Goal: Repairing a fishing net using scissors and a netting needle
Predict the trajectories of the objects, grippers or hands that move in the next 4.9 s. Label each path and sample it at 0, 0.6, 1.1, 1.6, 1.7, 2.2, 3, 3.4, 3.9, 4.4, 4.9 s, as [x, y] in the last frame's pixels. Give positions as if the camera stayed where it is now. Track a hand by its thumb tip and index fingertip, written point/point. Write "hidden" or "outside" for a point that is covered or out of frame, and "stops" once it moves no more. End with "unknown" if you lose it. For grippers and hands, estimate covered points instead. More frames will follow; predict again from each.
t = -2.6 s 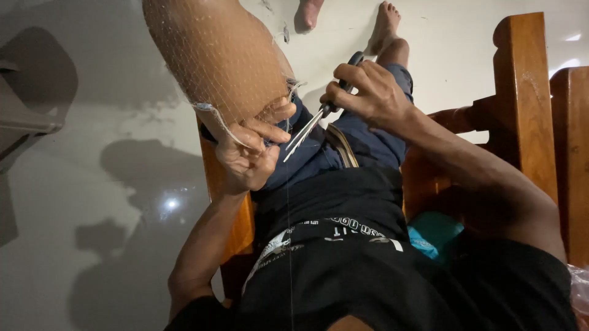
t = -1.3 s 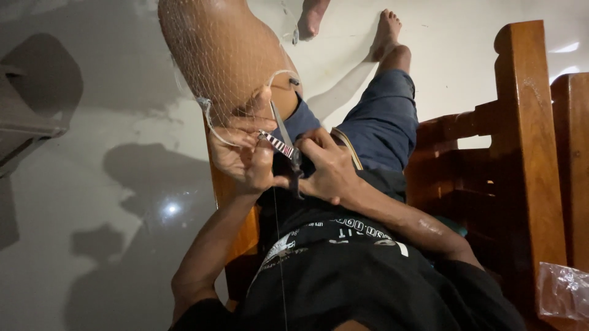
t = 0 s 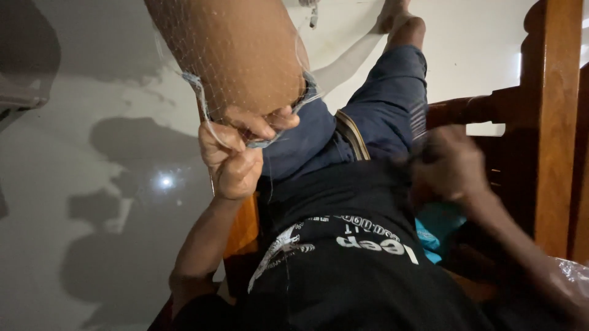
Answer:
white mesh fishing net with weights: [241, 78] [240, 77] [237, 73] [237, 77] [237, 81] [241, 82] [244, 90] [243, 93] stops
black-handled scissors with striped blades: [419, 147] [417, 161] [334, 163] [378, 155] [370, 147] [340, 158] [316, 166] [353, 162] [339, 171] [333, 172] [329, 174]
left hand: [251, 148]/[245, 163] [261, 153]/[241, 148] [241, 156]/[226, 153] [250, 157]/[225, 153] [252, 158]/[226, 154] [264, 156]/[237, 156] [277, 162]/[249, 155] [274, 166]/[245, 162] [267, 175]/[246, 163] [257, 180]/[235, 165] [260, 185]/[233, 176]
right hand: [420, 166]/[426, 145] [422, 164]/[432, 157] [372, 176]/[354, 135] [333, 177]/[351, 163] [314, 169]/[333, 162] [291, 172]/[311, 168] [279, 181]/[290, 175] [345, 182]/[353, 161] [357, 176]/[348, 170] [363, 183]/[315, 164] [341, 197]/[314, 170]

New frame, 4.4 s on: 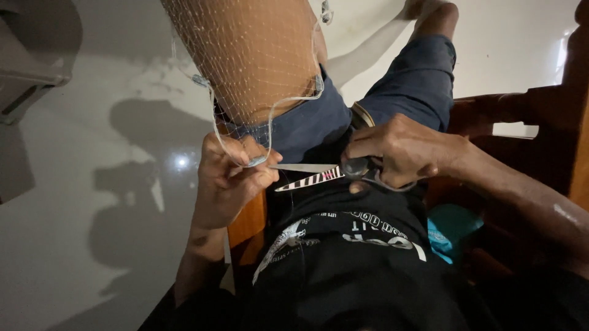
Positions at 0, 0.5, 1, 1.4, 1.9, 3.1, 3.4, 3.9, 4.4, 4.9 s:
white mesh fishing net with weights: [253, 81] [252, 85] [254, 88] [255, 90] [250, 87] [250, 69] [244, 63] [246, 75] [248, 78] [249, 80]
blue netting needle: hidden hidden hidden hidden hidden hidden [546, 300] [520, 214] [332, 133] [310, 144]
left hand: [265, 173]/[244, 158] [268, 179]/[240, 169] [264, 191]/[243, 173] [276, 188]/[246, 176] [256, 188]/[235, 174] [250, 144]/[249, 132] [253, 145]/[247, 138] [261, 146]/[245, 143] [260, 151]/[241, 150] [266, 162]/[248, 159]
right hand: [375, 184]/[326, 160] [350, 196]/[325, 166] [341, 192]/[322, 169] [349, 191]/[322, 167] [346, 189]/[335, 175] outside [482, 322]/[470, 327] [514, 189]/[528, 219] [348, 119]/[323, 117] [329, 124]/[307, 126]

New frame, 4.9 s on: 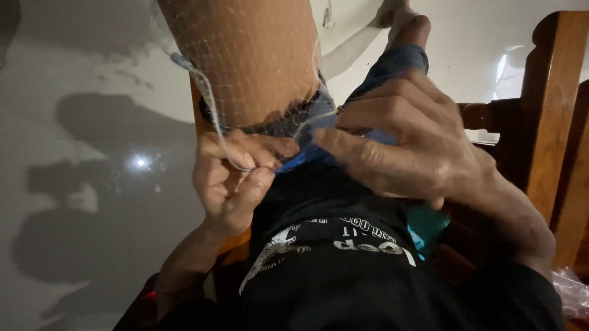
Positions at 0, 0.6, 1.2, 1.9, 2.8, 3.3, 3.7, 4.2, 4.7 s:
white mesh fishing net with weights: [248, 81] [263, 68] [277, 70] [269, 70] [277, 68] [270, 71] [269, 57] [266, 55] [259, 60]
blue netting needle: [318, 152] hidden hidden [341, 149] [321, 192] [365, 174] [381, 213] [436, 229] [430, 138]
left hand: [264, 170]/[247, 167] [281, 158]/[265, 151] [296, 192]/[279, 155] [286, 151]/[272, 149] [308, 153]/[296, 148] [290, 155]/[282, 155] [293, 156]/[279, 159] [301, 153]/[280, 160] [289, 152]/[265, 164]
right hand: [334, 131]/[319, 134] outside/[218, 325] outside [359, 152]/[349, 142] [331, 178]/[329, 160] [348, 192]/[349, 157] [353, 210]/[340, 206] [385, 233]/[375, 229] [400, 155]/[386, 158]

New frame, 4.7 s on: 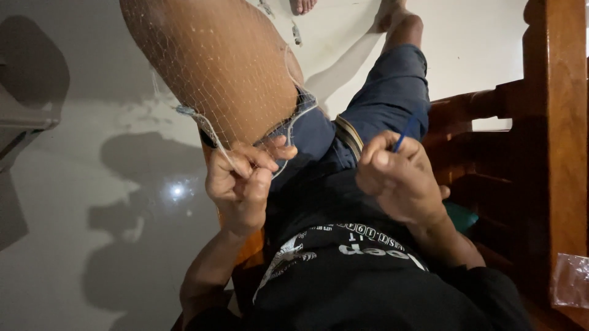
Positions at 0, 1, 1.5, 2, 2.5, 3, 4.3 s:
white mesh fishing net with weights: [230, 92] [232, 100] [239, 96] [237, 94] [229, 112] [226, 117] [225, 117]
blue netting needle: [401, 138] [441, 159] [423, 245] [368, 272] [321, 300] [256, 323] [234, 298]
left hand: [267, 167]/[249, 180] [264, 163]/[253, 180] [281, 155]/[271, 177] [267, 172]/[242, 154] [254, 198]/[230, 199] [256, 213]/[233, 195] [245, 201]/[228, 198]
right hand: [375, 158]/[364, 162] [410, 186]/[401, 190] [381, 256]/[374, 252] [340, 272]/[330, 259] [305, 288]/[296, 278] [263, 293]/[252, 281] [256, 276]/[244, 264]

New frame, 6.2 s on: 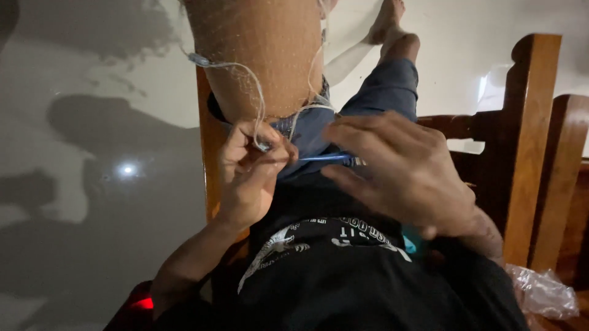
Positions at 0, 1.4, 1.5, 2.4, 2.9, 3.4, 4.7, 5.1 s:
white mesh fishing net with weights: [262, 74] [272, 68] [273, 69] [272, 72] [267, 83] [272, 85] [272, 91] [280, 85]
blue netting needle: [333, 158] [341, 270] [327, 277] [351, 265] [372, 258] [428, 244] [414, 123] [427, 196]
left hand: [281, 153]/[271, 146] [279, 149]/[288, 154] [285, 146]/[288, 153] [260, 158]/[265, 151] [242, 172]/[252, 142] [257, 168]/[270, 149] [266, 177]/[260, 165] [281, 169]/[278, 155]
right hand: [324, 162]/[332, 131] [331, 259]/[302, 244] [332, 265]/[293, 245] [320, 252]/[305, 240] [336, 255]/[320, 238] [373, 239]/[359, 228] [380, 156]/[352, 113] [385, 224]/[365, 183]

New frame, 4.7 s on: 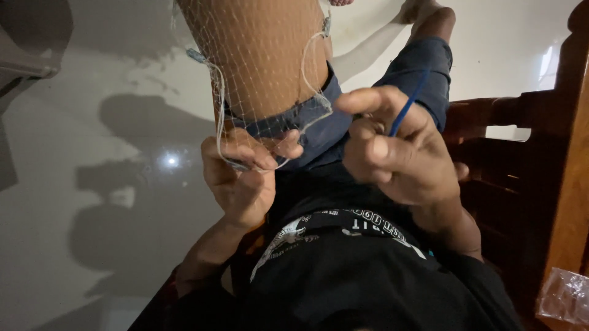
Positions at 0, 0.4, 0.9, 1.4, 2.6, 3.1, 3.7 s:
white mesh fishing net with weights: [260, 83] [267, 77] [270, 78] stops
blue netting needle: [405, 110] [415, 191] [318, 270] [322, 267] [327, 169] [388, 192] [318, 163]
left hand: [256, 170]/[251, 158] [271, 162]/[267, 147] [276, 163]/[274, 154] [280, 162]/[277, 155] [281, 170]/[274, 156] stops
right hand: [368, 147]/[339, 102] [370, 219]/[347, 176] [309, 268]/[279, 237] [319, 264]/[288, 226] [345, 174]/[345, 158] [401, 190]/[406, 181] [340, 185]/[335, 154]

